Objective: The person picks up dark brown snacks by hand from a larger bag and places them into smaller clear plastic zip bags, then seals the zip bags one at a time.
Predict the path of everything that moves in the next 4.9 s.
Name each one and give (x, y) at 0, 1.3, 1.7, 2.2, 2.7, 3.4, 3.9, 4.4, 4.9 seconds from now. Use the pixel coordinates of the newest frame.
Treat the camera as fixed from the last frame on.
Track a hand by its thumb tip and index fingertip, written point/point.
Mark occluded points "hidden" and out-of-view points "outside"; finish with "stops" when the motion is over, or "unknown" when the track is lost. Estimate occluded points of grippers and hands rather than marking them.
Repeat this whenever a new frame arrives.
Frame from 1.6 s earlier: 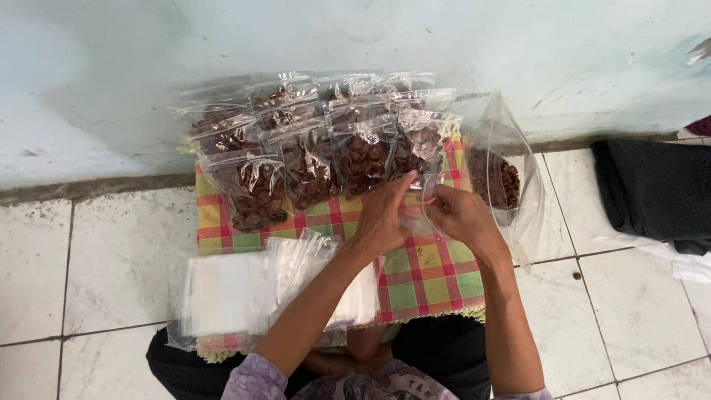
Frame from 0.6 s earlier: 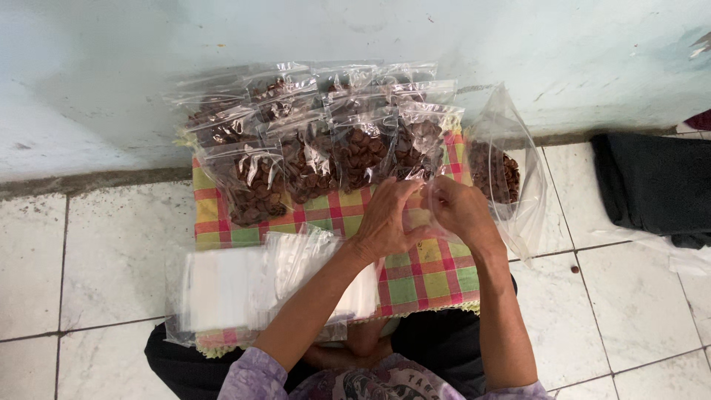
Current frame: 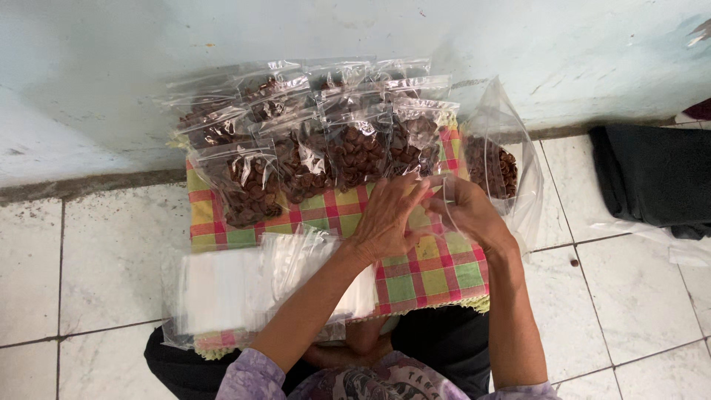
small clear zip bag: (429, 208) (422, 197) (412, 194) (397, 204) (414, 210) (411, 202) (410, 198) (408, 177) (391, 181)
left hand: (428, 232)/(428, 180) (418, 218)/(429, 199) (409, 216)/(412, 209) (407, 212)/(396, 204) (397, 217)/(404, 215) (412, 218)/(418, 212) (407, 204)/(402, 178) (397, 178)/(400, 151) (379, 177)/(376, 151)
right hand: (424, 203)/(421, 194) (441, 209)/(433, 192) (407, 225)/(413, 188) (402, 270)/(428, 184) (406, 252)/(422, 195) (424, 233)/(417, 225) (414, 234)/(413, 223) (349, 299)/(361, 277) (367, 258)/(366, 242)

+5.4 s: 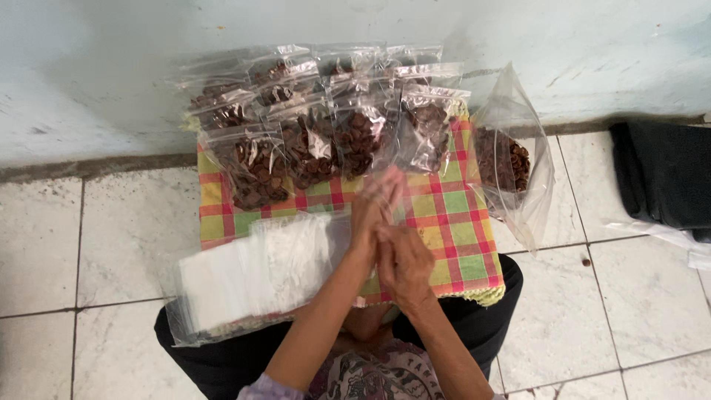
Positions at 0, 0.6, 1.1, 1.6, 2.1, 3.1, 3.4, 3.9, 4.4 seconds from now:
small clear zip bag: (389, 187) (415, 169) (420, 166) (420, 167) (411, 212) (420, 211) (414, 209) (419, 208) (403, 202)
left hand: (388, 190)/(385, 167) (402, 181)/(399, 159) (410, 173)/(406, 153) (431, 203)/(426, 182) (376, 181)/(404, 174) (408, 181)/(413, 183) (404, 184)/(425, 190) (398, 179)/(406, 181) (389, 185)/(403, 191)
right hand: (381, 235)/(376, 228) (410, 210)/(404, 206) (411, 208)/(409, 199) (432, 196)/(426, 190) (443, 227)/(434, 227) (404, 259)/(405, 214) (378, 260)/(394, 209) (387, 260)/(396, 202) (416, 229)/(407, 221)

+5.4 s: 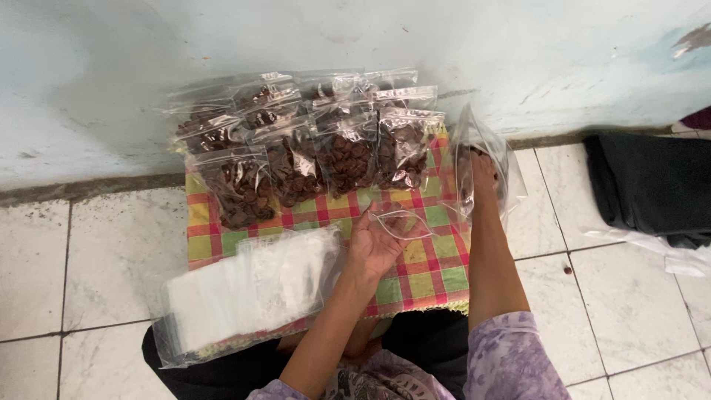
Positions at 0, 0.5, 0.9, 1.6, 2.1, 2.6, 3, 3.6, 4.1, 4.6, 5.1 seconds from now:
small clear zip bag: (397, 226) (396, 227) (399, 229) (402, 228) (410, 220) (411, 219) (417, 215) (411, 210) (411, 204) (408, 203) (396, 210)
handful of dark brown snacks: hidden hidden hidden (474, 170) (477, 173) (479, 177) (491, 177) (466, 183) (464, 170) (453, 169) (450, 172)
left hand: (373, 201)/(391, 206) (376, 204)/(388, 208) (377, 205)/(389, 210) (384, 205)/(397, 209) (390, 197)/(404, 205) (391, 197)/(403, 205) (395, 204)/(405, 207) (389, 190)/(401, 205) (392, 193)/(404, 205) (391, 193)/(401, 206) (375, 196)/(393, 204)
right hand: (462, 165)/(471, 148) (456, 159)/(468, 156) (468, 153)/(475, 153) (484, 157)/(483, 158) (495, 164)/(484, 159) (496, 161)/(485, 158) (516, 150)/(498, 153) (490, 155)/(468, 164) (490, 138)/(465, 150) (474, 139)/(452, 151) (464, 138)/(446, 158)

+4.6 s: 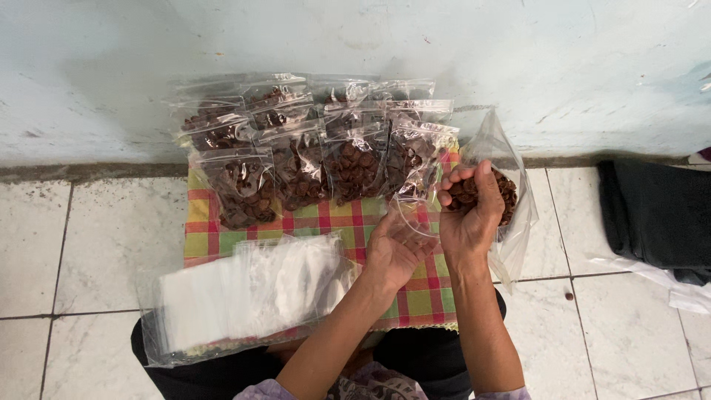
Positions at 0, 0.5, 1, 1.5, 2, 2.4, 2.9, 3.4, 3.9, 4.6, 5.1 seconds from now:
small clear zip bag: (412, 219) (399, 226) (384, 235) (407, 239) (411, 237) (409, 234) (407, 229) (398, 224) (387, 243) (378, 237) (351, 251)
handful of dark brown snacks: (463, 193) (460, 195) (450, 219) (514, 186) hidden hidden hidden hidden hidden hidden hidden
left hand: (396, 208)/(406, 221) (380, 210)/(397, 219) (364, 218)/(386, 226) (389, 222)/(408, 234) (392, 218)/(412, 232) (392, 215)/(409, 230) (388, 215)/(401, 218) (407, 240)/(375, 192) (375, 230)/(384, 216) (364, 215)/(367, 212) (349, 239)/(353, 206)
right hand: (489, 164)/(464, 175) (478, 162)/(457, 181) (459, 189)/(448, 203) (532, 156)/(515, 171) (495, 171)/(493, 182) (504, 177)/(495, 163) (441, 219)/(433, 214) (424, 231)/(414, 218) (439, 225)/(437, 205) (414, 224)/(418, 217) (440, 240)/(433, 228)

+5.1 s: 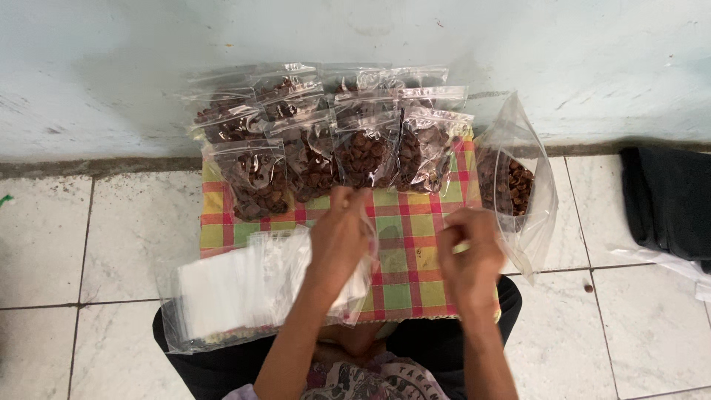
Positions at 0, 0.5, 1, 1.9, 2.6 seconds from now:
small clear zip bag: (364, 242) (383, 247) (373, 220) (409, 218) (413, 220)
left hand: (362, 231)/(367, 197) (374, 234)/(384, 199) (402, 259)/(405, 207) (405, 236)/(395, 177) (432, 240)/(398, 174)
right hand: (456, 231)/(449, 219) (415, 241)/(400, 238) (408, 246)/(390, 232) (410, 188)/(387, 208) (405, 192)/(408, 216)

